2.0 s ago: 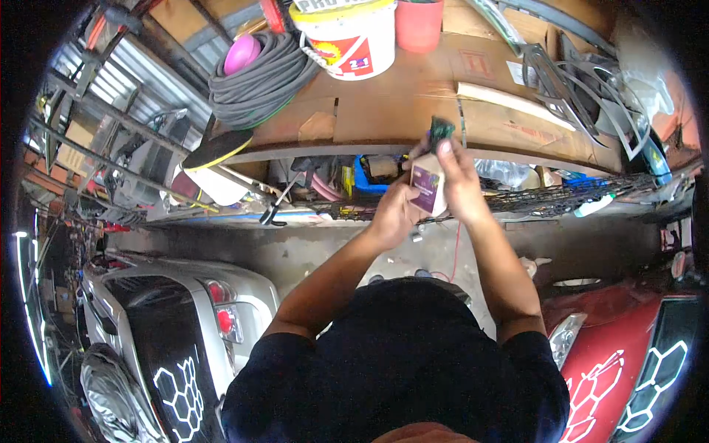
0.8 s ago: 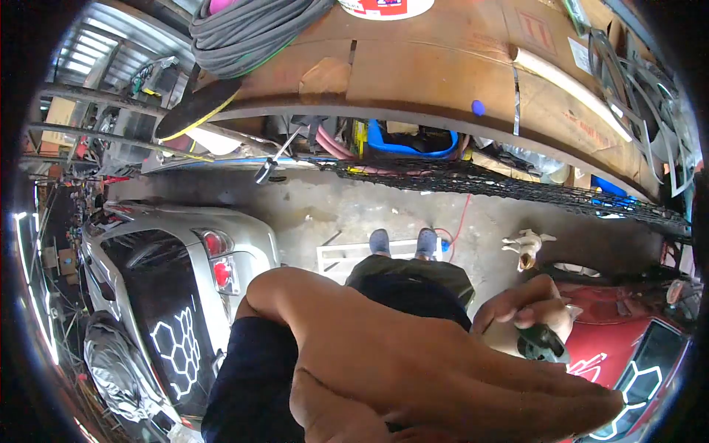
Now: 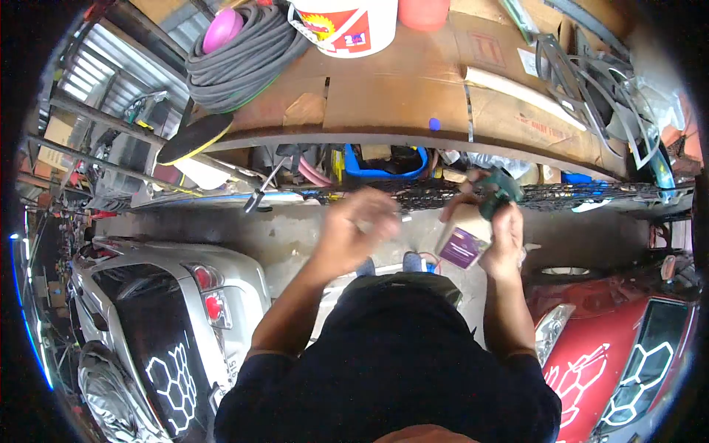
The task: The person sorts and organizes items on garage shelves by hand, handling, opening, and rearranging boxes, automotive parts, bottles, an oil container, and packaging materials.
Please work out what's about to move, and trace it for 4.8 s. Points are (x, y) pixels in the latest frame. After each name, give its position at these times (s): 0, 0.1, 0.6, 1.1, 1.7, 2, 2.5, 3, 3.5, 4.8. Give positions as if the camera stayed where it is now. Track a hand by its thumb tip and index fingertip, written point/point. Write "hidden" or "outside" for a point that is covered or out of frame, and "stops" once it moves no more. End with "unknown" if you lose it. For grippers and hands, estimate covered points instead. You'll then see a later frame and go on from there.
spray bottle with green trigger and purple label: (471, 227) (445, 214) (436, 212) (466, 226) (476, 241) (469, 239) (463, 239) (486, 239) (528, 236) (584, 188)
left hand: (395, 227)/(394, 206) (427, 246)/(423, 204) (428, 249)/(431, 210) (459, 251)/(463, 205) (484, 273)/(494, 221) (491, 270)/(492, 212) (490, 257)/(483, 212) (504, 253)/(501, 224) (553, 215)/(547, 217) (491, 143)/(489, 122)
right hand: (504, 212)/(467, 177) (485, 190)/(446, 167) (479, 177)/(437, 180) (504, 245)/(509, 219) (503, 276)/(513, 242) (491, 267)/(508, 238) (490, 262)/(503, 234) (508, 251)/(531, 212) (513, 262)/(525, 232) (564, 200)/(577, 200)

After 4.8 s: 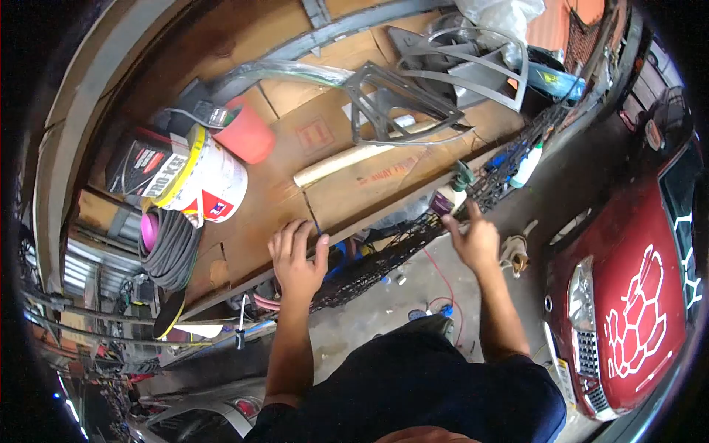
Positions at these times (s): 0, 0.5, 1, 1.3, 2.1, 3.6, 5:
bunch of gray plastic trim frames: (432, 86) (432, 69) (462, 70) (448, 72) (329, 183) hidden hidden
left hand: (324, 238)/(310, 225) (325, 239)/(311, 229) (380, 201)/(364, 179) (437, 136)/(422, 118) (259, 199)/(285, 194) unknown
right hand: (452, 216)/(472, 202) (446, 97)/(450, 94) (507, 88)/(535, 91) (490, 75)/(507, 78) (393, 212)/(394, 185) unknown

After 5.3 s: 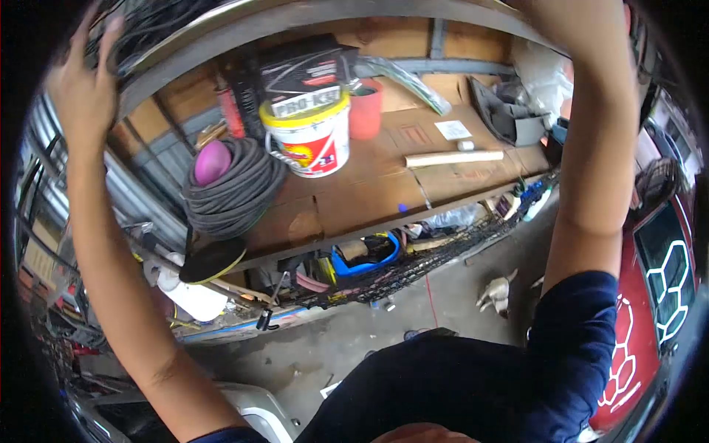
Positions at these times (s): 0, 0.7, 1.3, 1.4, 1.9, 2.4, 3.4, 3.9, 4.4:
long cream roll of film: (454, 158) (461, 161) (466, 192) stops
car tail light with gray housing: (507, 114) (507, 114) (504, 118) (502, 112) (447, 181) (312, 283) hidden outside hidden

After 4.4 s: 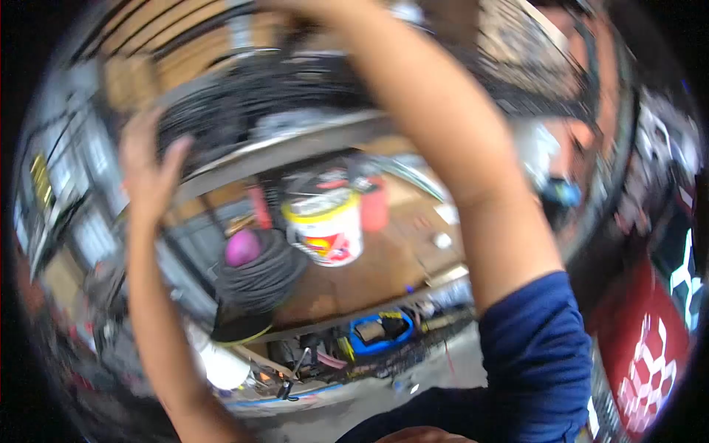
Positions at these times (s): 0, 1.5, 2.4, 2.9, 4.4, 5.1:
sheet of bubble wrap: hidden (464, 190) (345, 314) (335, 346) (301, 360) (325, 349)
clear zip bag of dark parts: (501, 168) (501, 168) (469, 168) (451, 206) hidden (464, 219)

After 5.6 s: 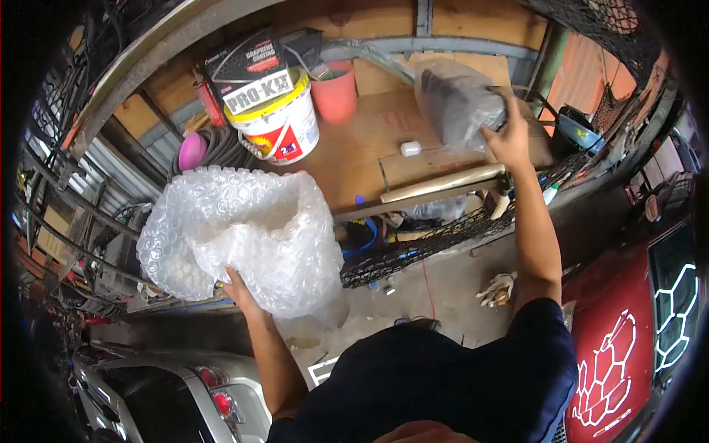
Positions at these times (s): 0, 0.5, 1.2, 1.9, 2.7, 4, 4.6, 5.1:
sheet of bubble wrap: (249, 238) (251, 230) (259, 242) (246, 236) (250, 235) (331, 259) (286, 284) (318, 330)
clear zip bag of dark parts: (460, 105) (499, 125) hidden hidden hidden hidden hidden hidden
left hand: (226, 264)/(228, 258) (232, 239)/(225, 234) (230, 233)/(228, 234) (228, 237)/(226, 236) (230, 238)/(227, 232) (296, 261)/(287, 238) (278, 321)/(267, 300) (311, 366)/(297, 342)
right hand: (484, 123)/(495, 88) (548, 157)/(533, 134) unknown

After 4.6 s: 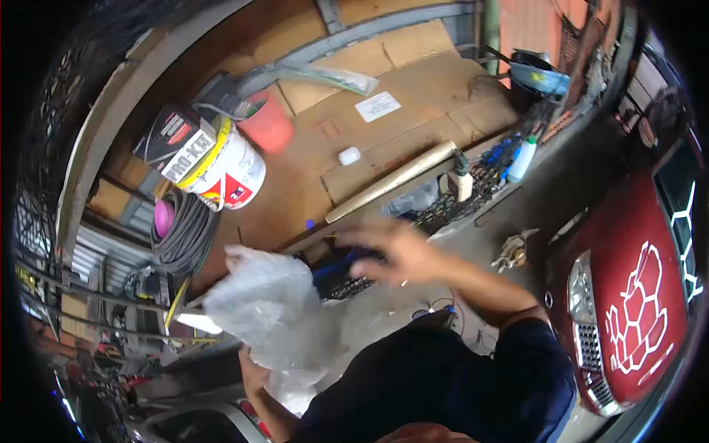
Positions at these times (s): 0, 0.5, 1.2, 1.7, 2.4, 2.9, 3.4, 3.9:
sheet of bubble wrap: (271, 316) (315, 350) (321, 318) (314, 352) (328, 324) (366, 306) (376, 308) (370, 306)
blue lidded plastic container: (538, 79) (538, 79) (538, 79) (538, 79) (538, 79) (538, 79) (540, 76) (451, 84)
black tub of small items: (528, 64) (528, 64) (528, 64) (528, 64) (528, 64) (528, 64) (524, 62) (450, 93)
left hand: (272, 350)/(258, 333) (313, 384)/(297, 364) (310, 370)/(297, 347) (329, 374)/(316, 362) (359, 341)/(343, 322) (376, 343)/(370, 326) (389, 349)/(382, 337) (379, 346)/(372, 337)
right hand: (358, 270)/(344, 236) (398, 106)/(405, 84) (442, 135)/(445, 129) (412, 192)/(417, 181) (338, 294)/(333, 287) (462, 115)/(467, 99) (516, 87)/(518, 85) (462, 124)/(460, 116)

